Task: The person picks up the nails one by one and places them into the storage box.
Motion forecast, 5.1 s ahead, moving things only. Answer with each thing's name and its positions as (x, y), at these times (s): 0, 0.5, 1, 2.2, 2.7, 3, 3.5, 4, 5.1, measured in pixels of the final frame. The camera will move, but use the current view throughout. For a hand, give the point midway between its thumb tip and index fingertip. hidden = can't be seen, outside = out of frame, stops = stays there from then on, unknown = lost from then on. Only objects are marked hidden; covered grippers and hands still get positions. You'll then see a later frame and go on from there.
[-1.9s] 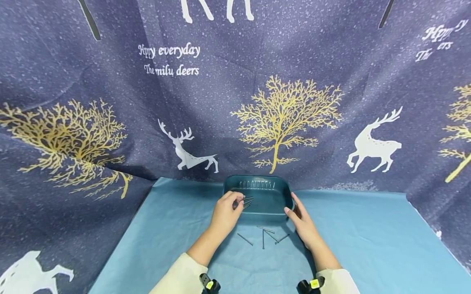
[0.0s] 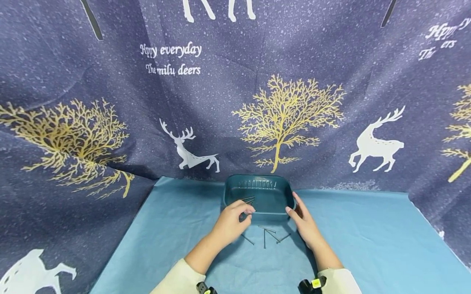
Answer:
dark metal nail: (247, 239) (247, 239) (247, 239) (250, 242) (250, 244) (250, 244) (250, 243) (252, 238) (252, 215)
left hand: (252, 215) (253, 219) (255, 227) (248, 247) (246, 249) (246, 248) (246, 247) (250, 240) (251, 220)

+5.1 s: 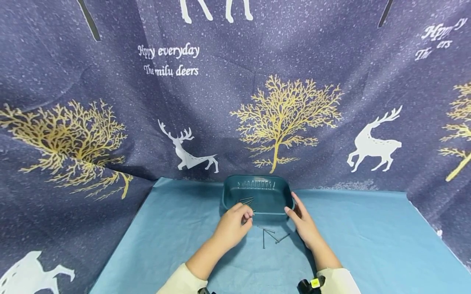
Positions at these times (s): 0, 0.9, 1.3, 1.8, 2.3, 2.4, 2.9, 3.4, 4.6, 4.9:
dark metal nail: (251, 216) (247, 202) (243, 198) (242, 197) hidden hidden hidden hidden hidden hidden
left hand: (250, 220) (247, 205) (244, 200) (243, 198) (241, 193) (240, 193) (234, 190) (225, 187) (221, 193) (222, 192)

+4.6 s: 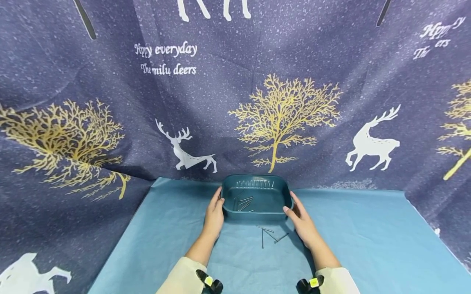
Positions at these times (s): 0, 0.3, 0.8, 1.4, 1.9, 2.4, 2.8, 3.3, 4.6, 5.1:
right hand: (288, 200) (288, 199) (288, 200) (293, 197) (292, 196) (293, 194) (293, 193) (291, 195) (283, 212) (279, 221)

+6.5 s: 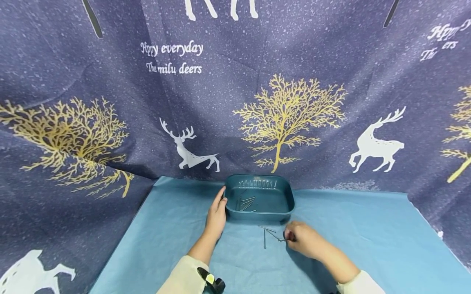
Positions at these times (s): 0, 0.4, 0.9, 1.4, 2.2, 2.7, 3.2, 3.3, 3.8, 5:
dark metal nail: (284, 240) (285, 240) (285, 237) (285, 228) (285, 218) (286, 209) (289, 203) (289, 201) (288, 198) hidden
right hand: (288, 242) (288, 243) (287, 240) (286, 232) (285, 222) (285, 214) (287, 206) (287, 204) (286, 201) (285, 205)

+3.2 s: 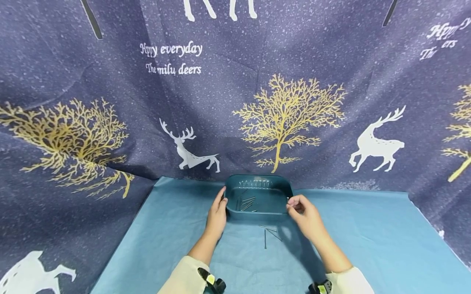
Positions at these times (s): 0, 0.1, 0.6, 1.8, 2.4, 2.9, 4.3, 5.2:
right hand: (287, 206) (287, 204) (286, 201) (285, 205) (282, 211) (279, 217) (275, 232) (275, 237)

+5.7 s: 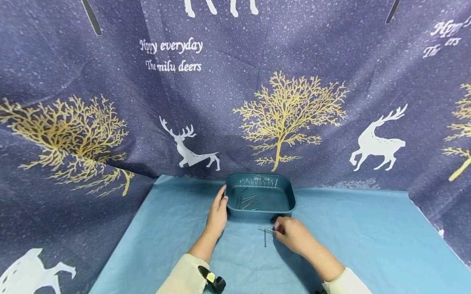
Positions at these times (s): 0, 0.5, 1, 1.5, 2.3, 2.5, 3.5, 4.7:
dark metal nail: (269, 230) (268, 226) (268, 221) (271, 213) (273, 208) (274, 207) (274, 197) hidden
right hand: (276, 233) (275, 230) (276, 226) (277, 220) (279, 215) (279, 214) (279, 204) (279, 209)

